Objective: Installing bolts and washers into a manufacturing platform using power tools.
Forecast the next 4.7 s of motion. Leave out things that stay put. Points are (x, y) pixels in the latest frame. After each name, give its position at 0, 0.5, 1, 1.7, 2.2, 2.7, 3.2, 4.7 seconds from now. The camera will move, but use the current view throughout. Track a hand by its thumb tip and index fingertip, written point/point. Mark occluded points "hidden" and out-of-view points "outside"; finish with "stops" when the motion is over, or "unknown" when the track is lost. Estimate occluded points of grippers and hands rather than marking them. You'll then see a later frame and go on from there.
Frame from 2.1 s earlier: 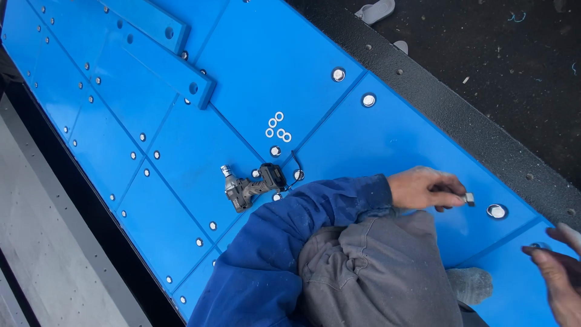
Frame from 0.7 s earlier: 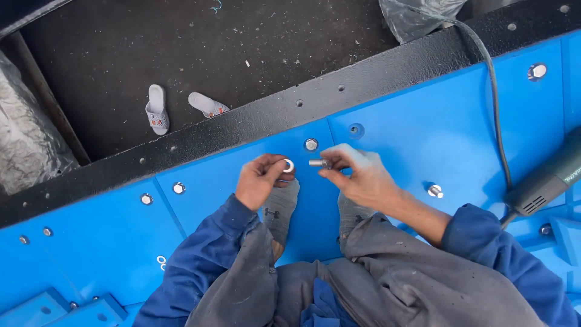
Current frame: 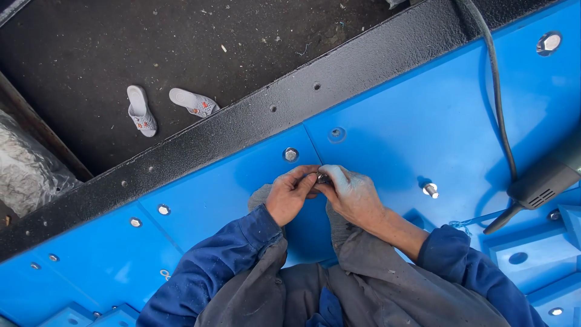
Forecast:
silver hex bolt: (322, 178) (305, 171) (297, 171) (313, 168) (334, 136) (336, 137) (329, 140) (333, 143)
silver flat washer: (320, 179) (298, 173) (288, 174) (306, 173) (325, 139) (324, 143) hidden hidden
left hand: (312, 177)/(318, 170) (306, 172)/(307, 164) (297, 175)/(302, 168) (310, 171)/(310, 157) (330, 146)/(328, 136) (281, 182)/(280, 175) (270, 206)/(265, 196) (250, 220)/(236, 206)
right hand: (318, 188)/(322, 175) (346, 154)/(337, 128) (357, 155)/(343, 133) (316, 187)/(314, 164) (339, 144)/(338, 133) (338, 139)/(337, 133) (333, 150)/(330, 139) (333, 147)/(338, 138)

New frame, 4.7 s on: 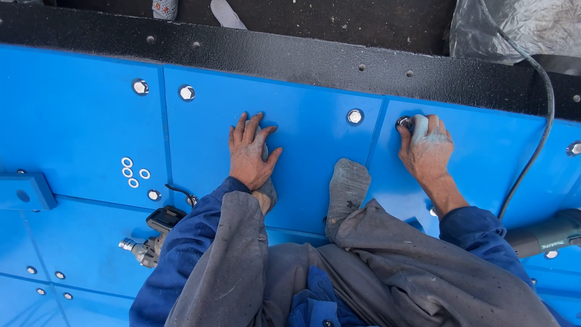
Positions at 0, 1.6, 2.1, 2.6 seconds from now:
silver hex bolt: (404, 124) (410, 113) hidden hidden
right hand: (400, 128)/(413, 121) (417, 125)/(437, 127) unknown

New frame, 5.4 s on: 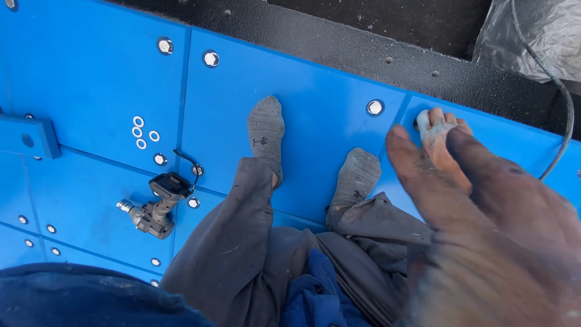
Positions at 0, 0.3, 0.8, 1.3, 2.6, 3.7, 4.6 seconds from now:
silver hex bolt: (418, 123) (416, 126) (418, 126) (417, 123) (421, 117) (435, 119) (435, 119)
right hand: (424, 142)/(427, 128) (417, 135)/(424, 125) (422, 134)/(424, 124) (417, 129)/(425, 125) (422, 126)/(428, 114) (492, 212)/(524, 213) unknown

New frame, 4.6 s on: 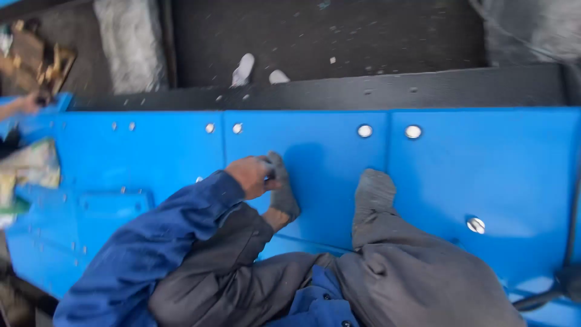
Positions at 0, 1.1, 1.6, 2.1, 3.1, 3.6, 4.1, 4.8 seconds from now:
green Makita die grinder: (571, 282) hidden hidden (212, 118) (183, 154) (172, 166) (172, 180) (202, 167)
cordless impact wrench: (215, 255) (215, 255) (215, 255) (215, 255) (202, 249) (176, 248) stops
silver hex bolt: hidden (255, 266) (255, 266) (255, 266) (255, 266) (258, 268) (260, 269) (235, 316)
silver flat washer: hidden hidden hidden hidden hidden hidden (258, 272) (236, 316)
left hand: (277, 182)/(267, 177) (220, 184)/(200, 176) (213, 185)/(197, 176) (204, 186)/(187, 178) (207, 240)/(218, 238) (221, 261)/(222, 266) (259, 263)/(263, 272) (235, 323)/(240, 319)

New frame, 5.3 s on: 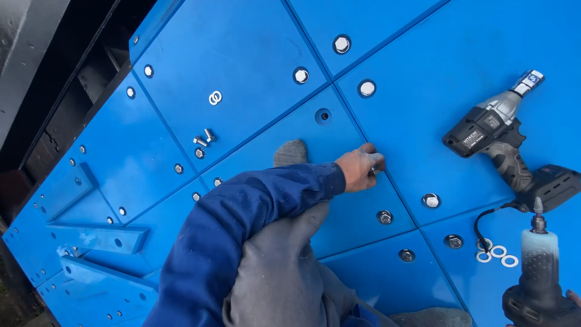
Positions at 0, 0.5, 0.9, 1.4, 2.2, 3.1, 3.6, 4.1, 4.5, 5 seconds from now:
green Makita die grinder: (490, 278) (483, 246) (411, 196) (389, 140) (413, 138) (413, 138) (413, 138) (413, 138) (411, 140) (409, 142)
silver hex bolt: (373, 171) (429, 148) stops
silver flat washer: (365, 154) (420, 130) stops
left hand: (371, 180)/(380, 169) (397, 173)/(413, 166) (336, 198)/(347, 191) (322, 113)/(310, 73) (324, 117)/(317, 84) (324, 114)/(314, 86) (318, 113)/(318, 76) (319, 102)/(319, 77) (293, 101)/(292, 85) (306, 206)/(319, 198)

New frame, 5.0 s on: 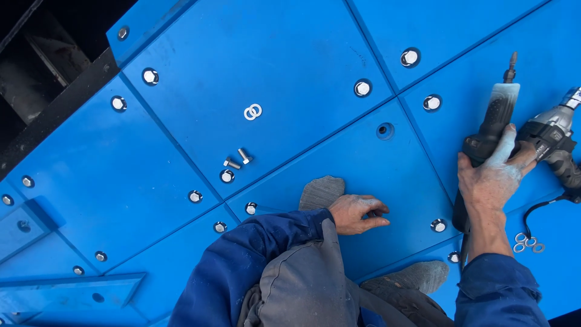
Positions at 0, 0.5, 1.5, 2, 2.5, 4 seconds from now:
green Makita die grinder: (484, 150) (471, 128) (451, 145) (367, 119) (426, 167) (400, 172)
left hand: (381, 221)/(386, 210) (392, 214)/(394, 168) (425, 227)/(449, 108) (283, 38)/(307, 54) (487, 238)/(460, 152) (426, 257)/(434, 195)
right hand: (459, 162)/(503, 134) (436, 138)/(515, 96) (436, 174)/(466, 115) (432, 173)/(439, 123) (421, 141)/(393, 132) (405, 139)/(381, 136)

